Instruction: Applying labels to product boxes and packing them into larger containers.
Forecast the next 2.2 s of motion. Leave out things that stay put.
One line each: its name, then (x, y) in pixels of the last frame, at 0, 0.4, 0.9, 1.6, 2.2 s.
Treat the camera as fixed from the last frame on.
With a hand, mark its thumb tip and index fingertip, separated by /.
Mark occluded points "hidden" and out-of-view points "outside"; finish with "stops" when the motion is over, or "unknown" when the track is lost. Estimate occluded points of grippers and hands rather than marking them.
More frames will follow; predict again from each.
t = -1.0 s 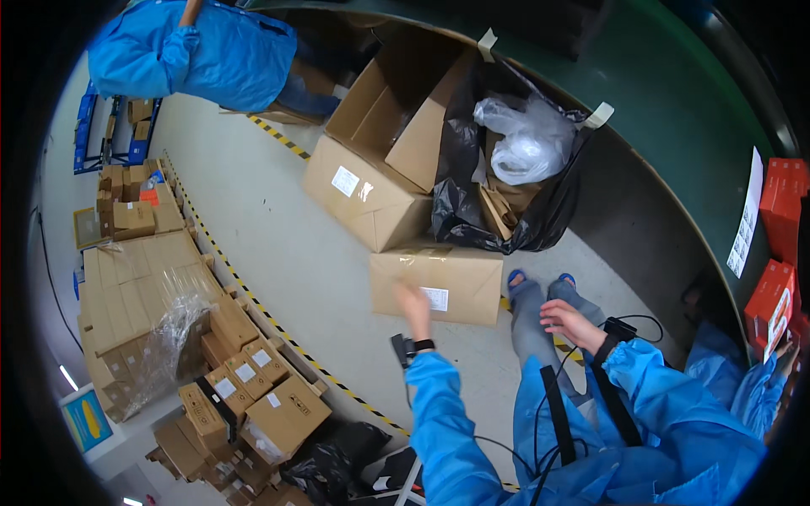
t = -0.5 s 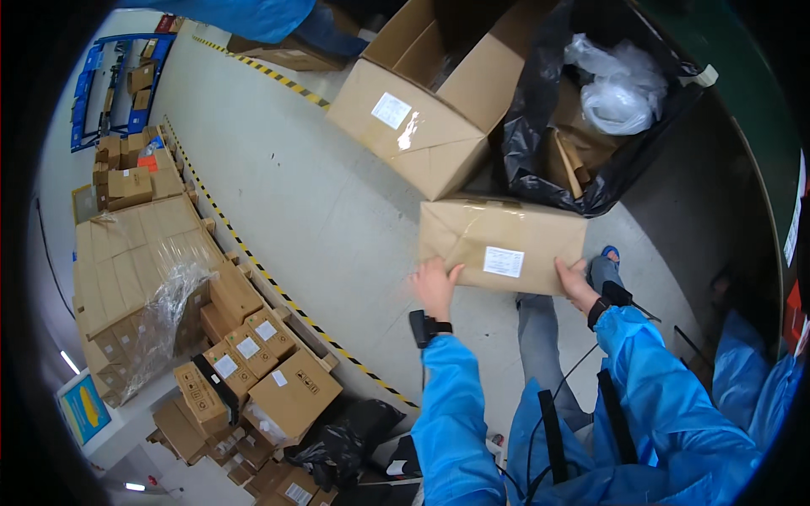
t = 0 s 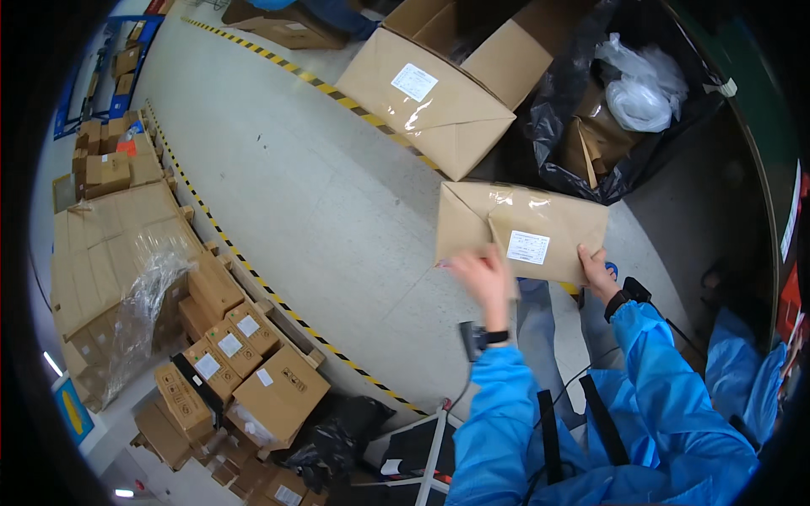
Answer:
sealed brown cardboard carton with white label: (521, 231) (555, 233) (602, 226) (633, 228) (680, 252)
left hand: (485, 247)/(470, 256) (508, 242)/(492, 246) (517, 194)/(504, 191) (595, 201)/(574, 200) (619, 232)/(605, 241)
right hand: (579, 244)/(589, 248) (619, 255)/(627, 252) (670, 251)/(667, 244) (674, 244)/(682, 254) (724, 249)/(717, 240)

